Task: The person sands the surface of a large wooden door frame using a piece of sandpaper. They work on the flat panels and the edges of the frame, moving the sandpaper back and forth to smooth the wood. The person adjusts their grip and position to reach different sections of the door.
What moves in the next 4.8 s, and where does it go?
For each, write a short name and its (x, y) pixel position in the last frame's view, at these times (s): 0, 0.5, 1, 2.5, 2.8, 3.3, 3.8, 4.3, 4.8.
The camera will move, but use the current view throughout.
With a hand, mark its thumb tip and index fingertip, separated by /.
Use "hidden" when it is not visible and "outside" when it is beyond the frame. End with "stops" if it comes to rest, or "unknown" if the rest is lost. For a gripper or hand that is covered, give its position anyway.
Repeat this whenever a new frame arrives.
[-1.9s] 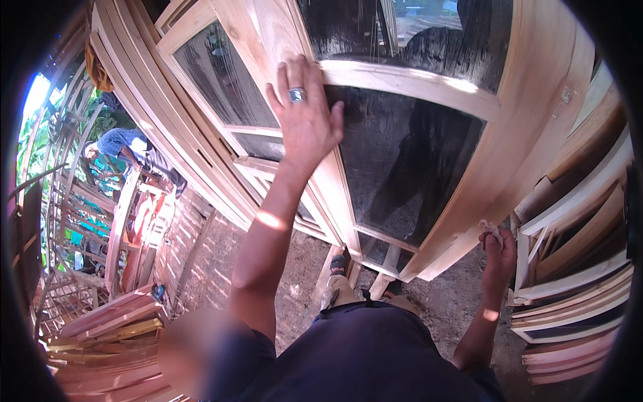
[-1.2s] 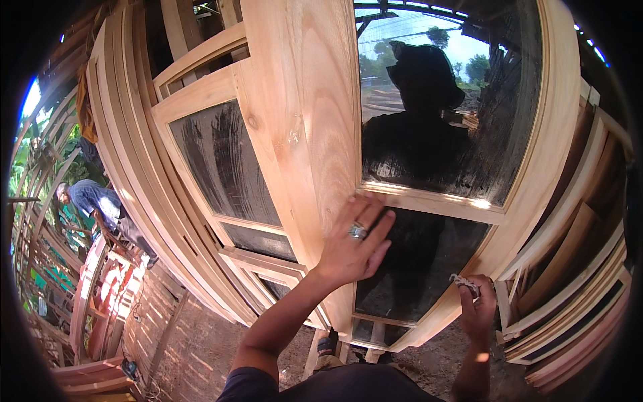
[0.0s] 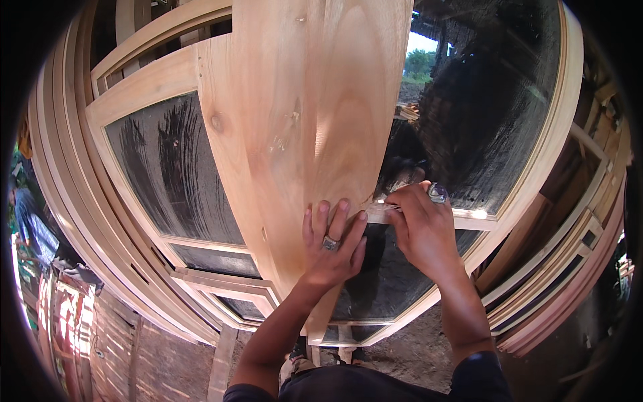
small folded piece of sandpaper: (390, 207) (417, 223) (393, 241) (392, 202) (407, 205) (395, 203) (381, 205) (376, 214) (408, 218)
left hand: (360, 238)/(361, 213) (373, 250)/(368, 232) (373, 244)/(370, 243) (350, 237)/(344, 214) (359, 228)/(350, 206) (358, 229)/(350, 209) (358, 229)/(352, 211) (358, 230)/(352, 212) (359, 234)/(355, 215)
right hand: (394, 211)/(393, 200) (410, 218)/(406, 208) (400, 250)/(399, 239) (400, 209)/(398, 199) (412, 212)/(407, 204) (411, 210)/(402, 200) (404, 218)/(393, 204) (397, 220)/(384, 204) (416, 228)/(409, 209)

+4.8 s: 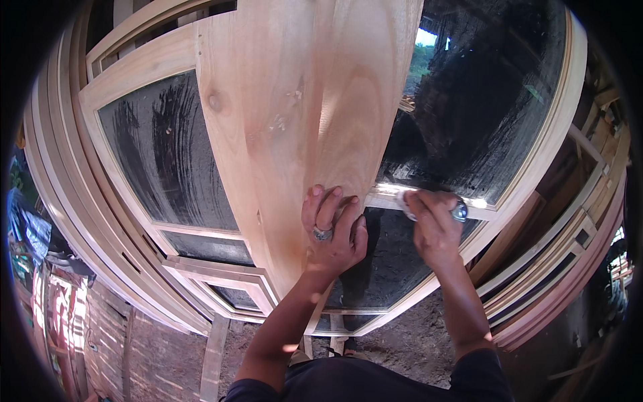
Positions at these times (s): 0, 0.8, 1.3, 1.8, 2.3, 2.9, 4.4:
small folded piece of sandpaper: (407, 204) (402, 207) (419, 207) (430, 197) (417, 196) (375, 197) (396, 202)
left hand: (356, 219)/(353, 200) (348, 218)/(340, 200) (351, 218)/(344, 199) (351, 220)/(345, 200) (356, 219)/(350, 201) (353, 220)/(348, 202) (346, 217)/(339, 200)
right hand: (414, 214)/(409, 194) (416, 214)/(410, 197) (426, 213)/(420, 200) (434, 207)/(425, 190) (419, 204)/(411, 189) (393, 210)/(386, 189) (411, 214)/(408, 193)

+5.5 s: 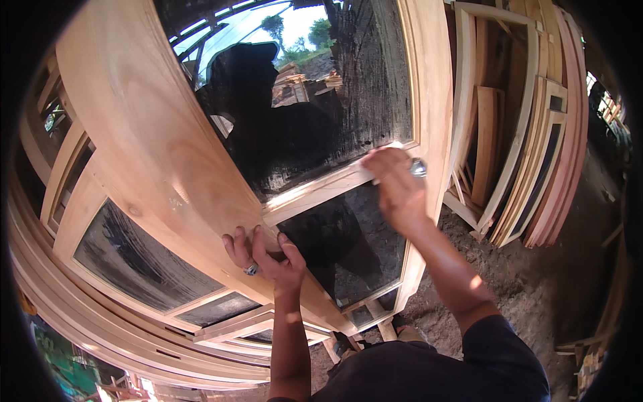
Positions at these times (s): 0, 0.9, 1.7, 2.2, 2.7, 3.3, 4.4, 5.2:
small folded piece of sandpaper: (369, 169) (345, 182) (385, 157) (365, 168) (371, 164) (361, 170) (363, 187) (425, 259)
left hand: (277, 237)/(257, 228) (281, 238)/(262, 228) (277, 238)/(258, 230) (274, 239)/(254, 230) (272, 239)/(252, 230) (272, 240)/(251, 230) (273, 240)/(252, 231) (414, 247)/(421, 216)
right hand: (380, 178)/(364, 162) (360, 185)/(344, 172) (399, 163)/(388, 152) (381, 176)/(367, 161) (383, 178)/(371, 159) (385, 177)/(374, 160) (387, 192)/(376, 174) (426, 259)/(422, 255)

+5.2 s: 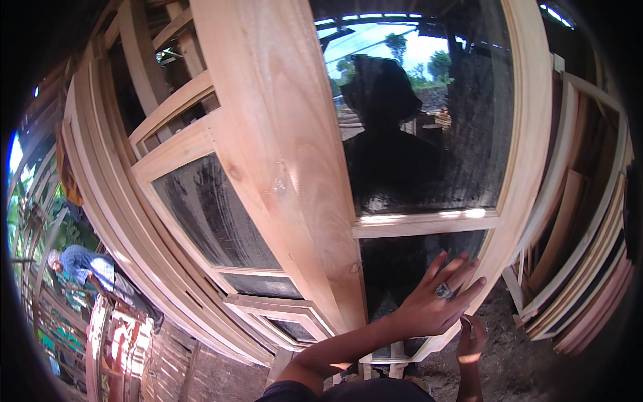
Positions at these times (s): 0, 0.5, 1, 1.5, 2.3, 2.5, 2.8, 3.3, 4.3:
small folded piece of sandpaper: (465, 322) (465, 333) (481, 344) (487, 360) (479, 370) hidden hidden hidden hidden
left hand: (463, 304)/(480, 280) (377, 296)/(368, 270) (477, 253)/(480, 220) (448, 318)/(446, 290) (380, 257)/(353, 228) (468, 253)/(463, 211) (477, 250)/(474, 215) (424, 269)/(381, 252) (373, 291)/(325, 281)
right hand: (466, 322)/(465, 317) (468, 334)/(464, 330) (482, 344)/(480, 340) (485, 356)/(485, 353) (475, 370)/(476, 369) (466, 372)/(469, 372) (470, 357)/(471, 352) (478, 359)/(481, 356) (472, 355)/(474, 351)

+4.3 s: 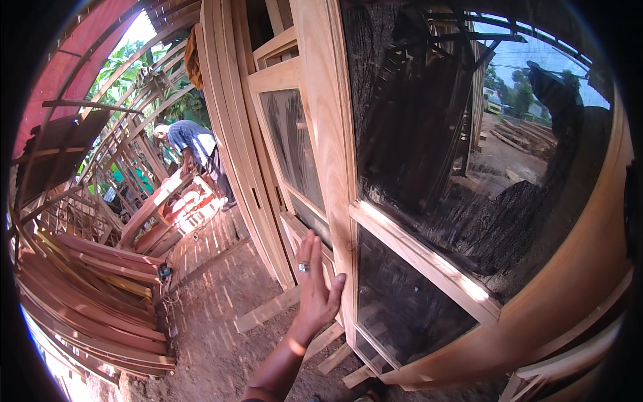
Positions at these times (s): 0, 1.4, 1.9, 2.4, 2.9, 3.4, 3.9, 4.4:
small folded piece of sandpaper: hidden outside (418, 384) (404, 390) (419, 391) (485, 298) (466, 285) (386, 215)
left hand: (348, 274)/(318, 236) (403, 302)/(416, 262) (418, 271)/(424, 225) (477, 342)/(505, 307) (427, 325)/(457, 306) (361, 228)/(351, 193) (364, 234)/(354, 201) (364, 238)/(353, 202)
right hand: outside outside (415, 385)/(420, 380) (404, 392)/(407, 386) (419, 392)/(423, 387) (491, 323)/(489, 301) (471, 299)/(464, 278) (403, 244)/(387, 219)

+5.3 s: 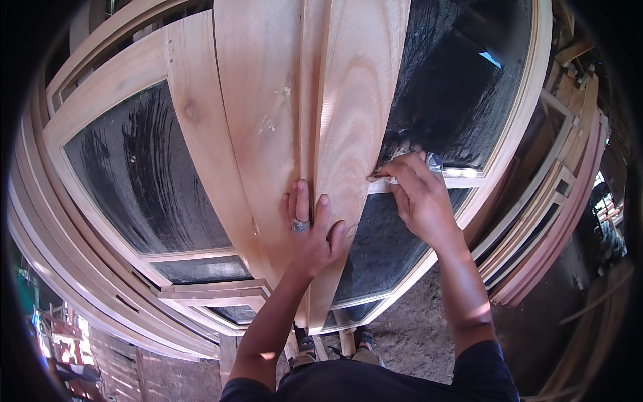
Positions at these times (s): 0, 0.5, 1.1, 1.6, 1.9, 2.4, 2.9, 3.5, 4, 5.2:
small folded piece of sandpaper: (384, 178) (385, 178) (382, 181) (387, 182) (379, 178) (389, 183) (411, 180) (392, 179) (463, 179) (414, 178)
right hand: (396, 183)/(388, 172) (391, 184)/(390, 172) (394, 184)/(387, 173) (396, 184)/(386, 174) (396, 186)/(387, 175) (394, 184)/(384, 177) (413, 185)/(407, 176) (403, 187)/(392, 176) (467, 180)/(463, 175) (422, 183)/(416, 178)

